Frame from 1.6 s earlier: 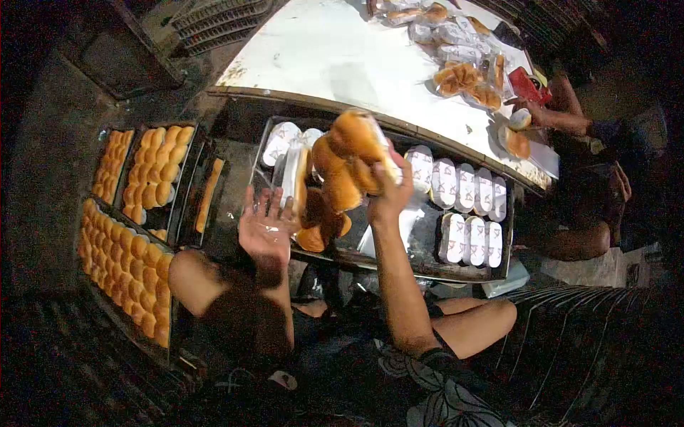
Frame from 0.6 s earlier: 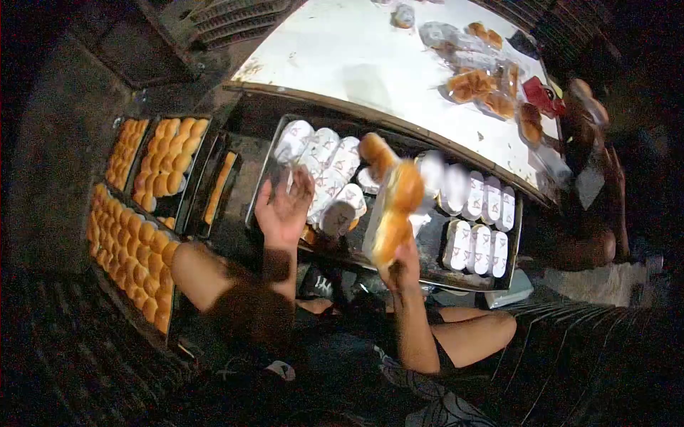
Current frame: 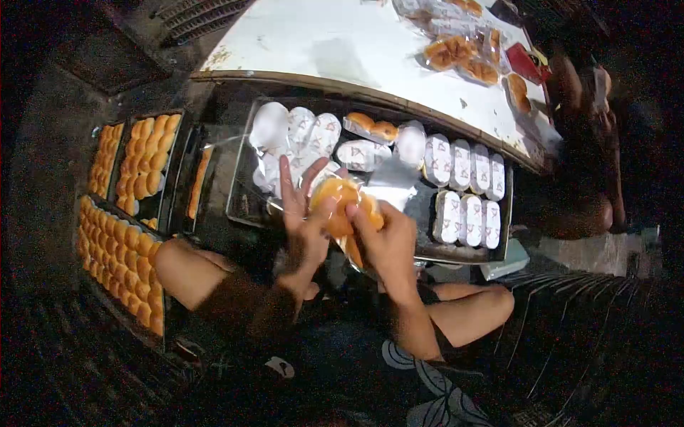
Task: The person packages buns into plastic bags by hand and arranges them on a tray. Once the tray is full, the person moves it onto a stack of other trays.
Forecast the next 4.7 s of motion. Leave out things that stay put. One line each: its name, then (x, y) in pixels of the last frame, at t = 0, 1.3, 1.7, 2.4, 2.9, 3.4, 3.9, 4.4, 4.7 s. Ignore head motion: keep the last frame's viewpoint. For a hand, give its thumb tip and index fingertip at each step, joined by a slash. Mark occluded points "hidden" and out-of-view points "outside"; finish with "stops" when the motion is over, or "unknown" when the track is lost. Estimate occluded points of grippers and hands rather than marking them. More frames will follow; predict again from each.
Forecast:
double bun in paper liner: (323, 190) (323, 190) (323, 190) (317, 182) (358, 241) (320, 241) (319, 207) (434, 67) (429, 53)
clear plastic bag: hidden (379, 260) (392, 203) (293, 167) (290, 180) (298, 207) (315, 200) (433, 66) (429, 53)
left hand: (333, 200)/(286, 158) (373, 251)/(374, 245) (384, 243)/(387, 232) (289, 162)/(289, 156) (268, 188)/(284, 173) (297, 220)/(327, 207) (318, 236)/(332, 226) (362, 244)/(363, 225) (349, 246)/(351, 245)
right hand: (345, 218)/(364, 203) (380, 257)/(384, 265) (406, 204)/(394, 191) (332, 209)/(328, 193) (361, 240)/(367, 216) (331, 266)/(361, 229) (335, 248)/(355, 219) (394, 125)/(416, 103) (358, 279)/(363, 280)

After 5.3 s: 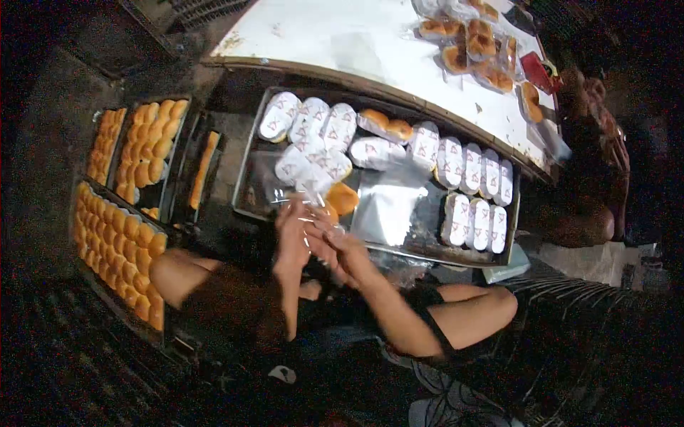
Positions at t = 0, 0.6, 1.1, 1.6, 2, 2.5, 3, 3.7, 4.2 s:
stack of clear plastic bags: (386, 209) (386, 209) (386, 209) (386, 209) (386, 209) (386, 209) (386, 209) (403, 207) (341, 190)
double bun in paper liner: (324, 171) (374, 195) (349, 193) (384, 226) (365, 232) (350, 233) (428, 166) (410, 82) (396, 40)
clear plastic bag: (294, 203) (293, 166) (265, 173) (286, 174) (303, 185) (319, 198) (419, 169) (406, 87) (394, 40)
left hand: (298, 204)/(306, 198) (290, 155)/(289, 149) (270, 171)/(266, 162) (271, 171)/(292, 153) (345, 212)/(314, 169) (336, 232)/(349, 207) (399, 259)/(396, 244) (388, 207)/(372, 191) (339, 199)/(327, 188)
right hand: (334, 223)/(334, 202) (388, 202)/(375, 192) (341, 181)/(320, 175) (402, 214)/(375, 202) (362, 215)/(366, 220) (348, 251)/(372, 226) (441, 169)/(451, 156) (414, 205)/(427, 208) (376, 171)/(380, 150)

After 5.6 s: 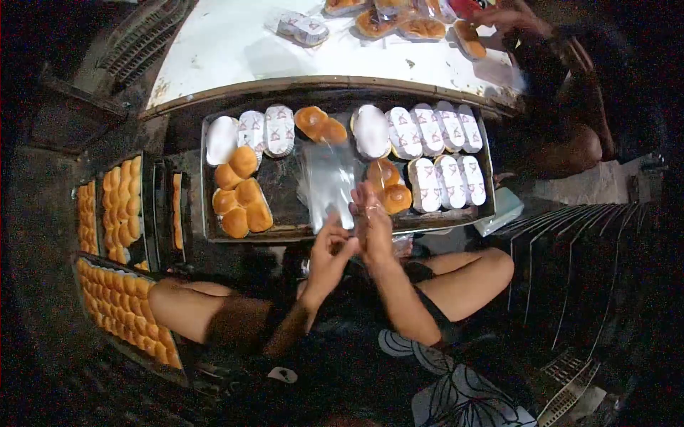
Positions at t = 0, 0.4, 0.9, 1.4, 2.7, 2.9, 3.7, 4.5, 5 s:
double bun in paper liner: (389, 185) (382, 176) (294, 229) (275, 226) hidden hidden hidden hidden hidden
clear plastic bag: (363, 203) (256, 199) (267, 208) (248, 196) hidden hidden hidden hidden hidden
double bun in paper liner: (425, 185) (425, 185) (425, 185) (425, 185) (425, 185) (425, 185) (431, 179) (318, 242) (299, 240)
clear plastic bag: hidden hidden hidden hidden (291, 212) (313, 225) (253, 206) (271, 209) (280, 216)
left hand: (353, 240)/(351, 226) (243, 207)/(251, 195) (265, 205)/(269, 185) (276, 230)/(280, 211) (311, 244)/(309, 241) (333, 236)/(332, 233) (238, 214)/(248, 198) (277, 220)/(262, 192) (294, 246)/(302, 222)
right hand: (373, 197)/(364, 185) (377, 192)/(391, 165) (306, 252)/(303, 224) (306, 273)/(301, 237) (326, 258)/(329, 253) (336, 239)/(336, 234) (435, 178)/(424, 177) (308, 231)/(320, 209) (308, 258)/(331, 225)

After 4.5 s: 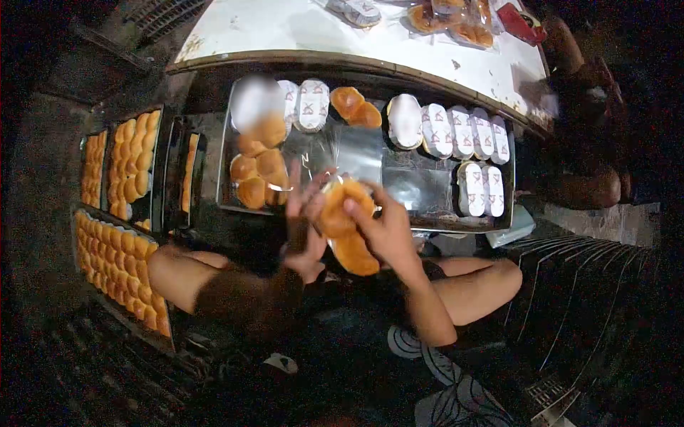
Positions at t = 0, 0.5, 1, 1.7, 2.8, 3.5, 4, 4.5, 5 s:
double bun in paper liner: (348, 224) (329, 217) (441, 119) hidden hidden hidden hidden hidden hidden
clear plastic bag: (305, 181) (311, 191) (427, 122) hidden hidden hidden hidden hidden hidden
double bun in paper liner: (471, 189) (471, 189) (471, 189) (471, 189) (471, 189) (471, 189) (481, 189) (386, 227) (332, 228)
clear plastic bag: (417, 190) (417, 190) (417, 190) (417, 195) (397, 205) (351, 212) (297, 190) (292, 177) (301, 157)
left hand: (312, 194)/(296, 163) (321, 225)/(331, 201) (392, 236)/(393, 230) (410, 209)/(410, 206) (365, 221)/(364, 207) (323, 195)/(330, 183) (275, 185)/(289, 171) (271, 174)/(292, 157) (316, 201)/(271, 154)
right hand: (343, 211)/(356, 191) (334, 240)/(362, 209) (415, 137)/(426, 132) (412, 224)/(418, 220) (412, 199)/(409, 196) (396, 205)/(398, 192) (489, 181)/(484, 178) (414, 203)/(390, 191) (335, 210)/(372, 172)

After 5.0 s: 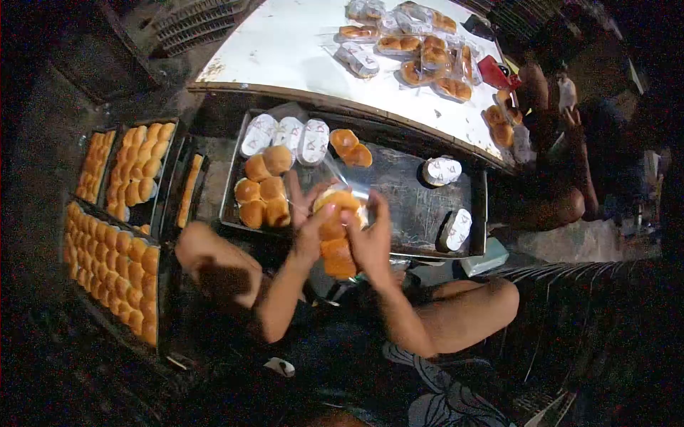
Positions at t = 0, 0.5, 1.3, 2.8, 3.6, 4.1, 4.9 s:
stack of clear plastic bags: (358, 184) (358, 184) (358, 184) (230, 186) (343, 192) stops
double bun in paper liner: (338, 232) (289, 212) (396, 0) hidden hidden hidden hidden
clear plastic bag: (315, 176) (278, 188) (397, 1) hidden hidden hidden hidden
cluster of four buns: (262, 203) (262, 203) (262, 203) (315, 189) (265, 198) stops
left hand: (329, 207)/(292, 171) (286, 219)/(298, 205) (327, 201)/(322, 200) (219, 186)/(225, 187) (336, 214)/(313, 199) (311, 214)/(314, 210) (301, 215)/(296, 204)
right hand: (340, 218)/(370, 192) (298, 227)/(326, 197) (364, 155)/(391, 149) (315, 182)/(341, 173) (354, 198)/(365, 192) (360, 221)/(364, 222) (330, 105)/(330, 92)

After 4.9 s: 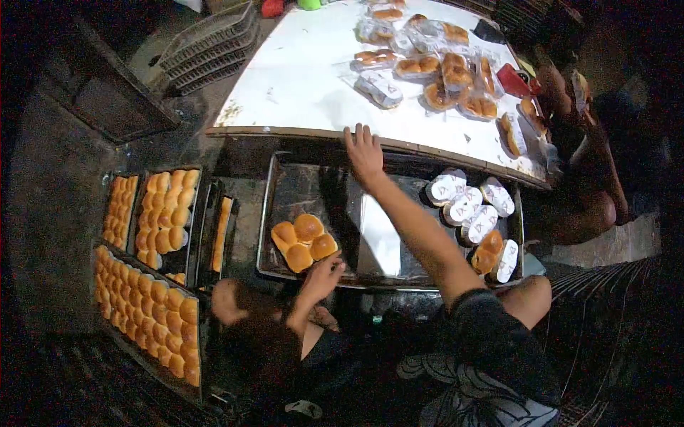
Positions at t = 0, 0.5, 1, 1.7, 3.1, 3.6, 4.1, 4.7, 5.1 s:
double bun in paper liner: (435, 241) (435, 241) (435, 241) (435, 241) (354, 266) (350, 250) (416, 174) hidden hidden
clear plastic bag: hidden hidden hidden (382, 271) (311, 213) (334, 214) (413, 181) hidden hidden
clear plastic bag: hidden hidden hidden hidden hidden hidden hidden (358, 276) (304, 247)
left hand: (341, 264)/(334, 251) (366, 237)/(367, 231) (384, 285)/(374, 264) (388, 276)/(388, 268) (335, 246)/(321, 219) (345, 263)/(351, 247) (386, 277)/(385, 268) (369, 274)/(367, 271) (305, 243)/(308, 232)
right hand: (358, 145)/(357, 132) (371, 271)/(385, 250) (391, 254)/(406, 242) (393, 267)/(387, 262) (346, 263)/(366, 246) (355, 262)/(377, 244) (418, 172)/(428, 167) (377, 284)/(375, 282) (338, 243)/(322, 238)

